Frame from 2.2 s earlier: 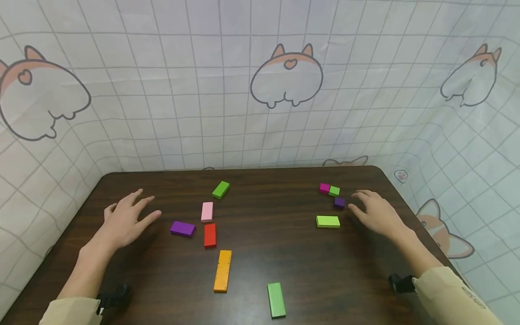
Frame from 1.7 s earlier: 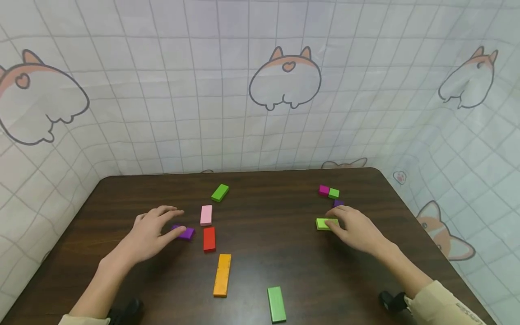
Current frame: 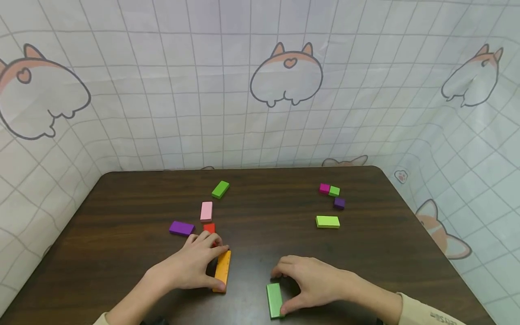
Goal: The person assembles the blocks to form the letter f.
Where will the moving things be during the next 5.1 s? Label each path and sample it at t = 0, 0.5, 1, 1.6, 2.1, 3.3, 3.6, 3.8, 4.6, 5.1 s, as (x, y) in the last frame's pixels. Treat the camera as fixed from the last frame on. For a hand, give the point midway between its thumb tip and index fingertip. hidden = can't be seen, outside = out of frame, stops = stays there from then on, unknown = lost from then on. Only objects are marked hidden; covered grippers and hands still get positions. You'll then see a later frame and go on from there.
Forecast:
light green flat block: (275, 301) (275, 300) (276, 300) (275, 294) (265, 285) (262, 284) stops
long orange block: (223, 271) (223, 271) (224, 271) (223, 271) (224, 271) (224, 270) (224, 270) (224, 270) (235, 255) (245, 247)
left hand: (229, 263) (229, 265) (229, 266) (229, 267) (229, 267) (229, 267) (230, 267) (230, 268) (240, 250) (247, 243)
right hand: (274, 288) (275, 295) (276, 296) (276, 289) (266, 280) (269, 288) (272, 293) (273, 294) unknown

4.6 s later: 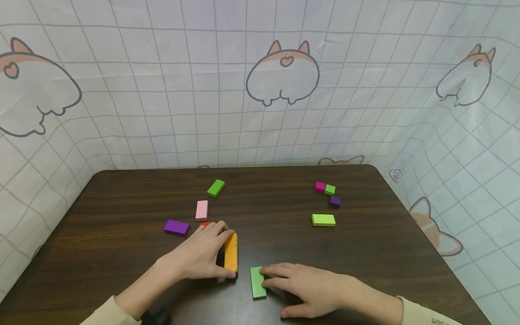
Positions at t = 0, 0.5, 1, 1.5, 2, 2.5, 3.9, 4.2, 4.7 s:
long orange block: (231, 254) (240, 246) (246, 243) (251, 246) (253, 246) (256, 249) (255, 249) (254, 248) (251, 251)
left hand: (236, 249) (243, 242) (250, 240) (253, 243) (255, 243) (256, 245) (255, 244) stops

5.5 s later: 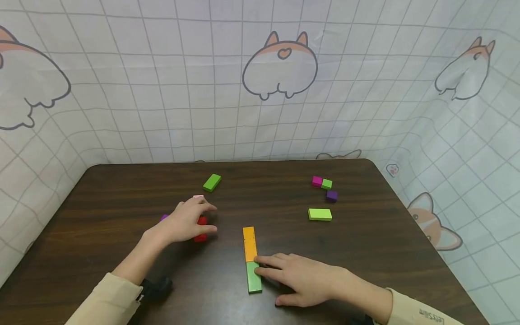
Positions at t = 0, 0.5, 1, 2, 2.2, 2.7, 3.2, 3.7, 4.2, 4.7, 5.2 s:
red block: (202, 228) (201, 228) (200, 229) (227, 218) (232, 216) (243, 215) (246, 216) stops
left hand: (218, 219) (207, 225) (206, 227) (231, 215) (236, 214) (246, 212) (249, 214) (250, 216) (250, 216) (251, 215) (250, 221)

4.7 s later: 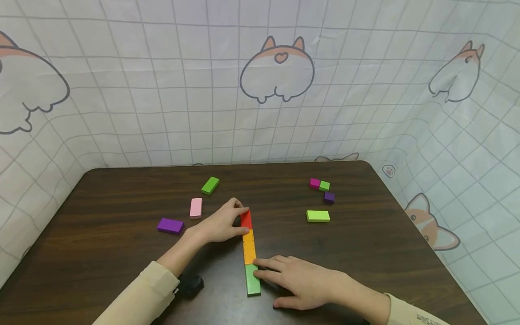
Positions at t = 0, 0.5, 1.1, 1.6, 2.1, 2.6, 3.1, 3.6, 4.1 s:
lime yellow-green block: (318, 217) (318, 217) (318, 217) (318, 217) (318, 215) (314, 213) (301, 209) (288, 207) (273, 209)
left hand: (249, 217) (249, 222) (249, 238) (252, 242) unknown
right hand: (262, 281) (266, 272) (290, 229) (308, 213) (314, 215) (309, 213) (297, 208) (283, 206) (270, 208)

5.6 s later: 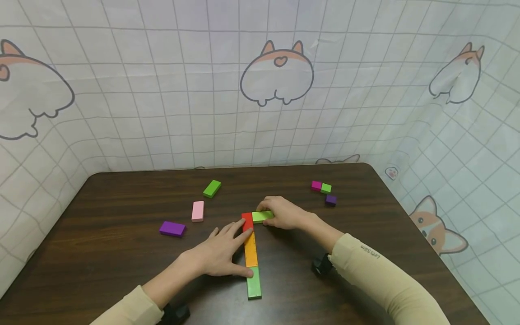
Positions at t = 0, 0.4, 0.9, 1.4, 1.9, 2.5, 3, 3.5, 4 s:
right hand: (260, 215) (259, 215) (256, 218) (251, 231) (251, 240) stops

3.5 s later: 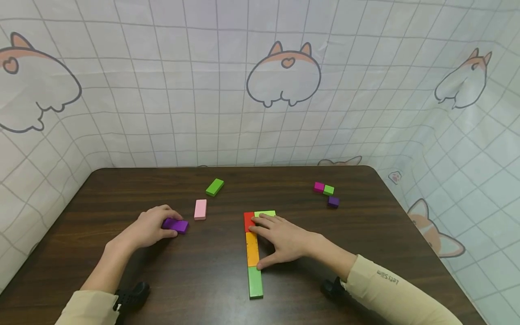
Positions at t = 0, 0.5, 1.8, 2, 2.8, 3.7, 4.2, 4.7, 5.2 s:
purple rectangular block: (176, 226) (181, 225) (219, 217) (223, 216) (233, 215) (233, 220) stops
left hand: (184, 225) (188, 225) (224, 218) (228, 217) (237, 216) (238, 220) (241, 220) (225, 211) (211, 206)

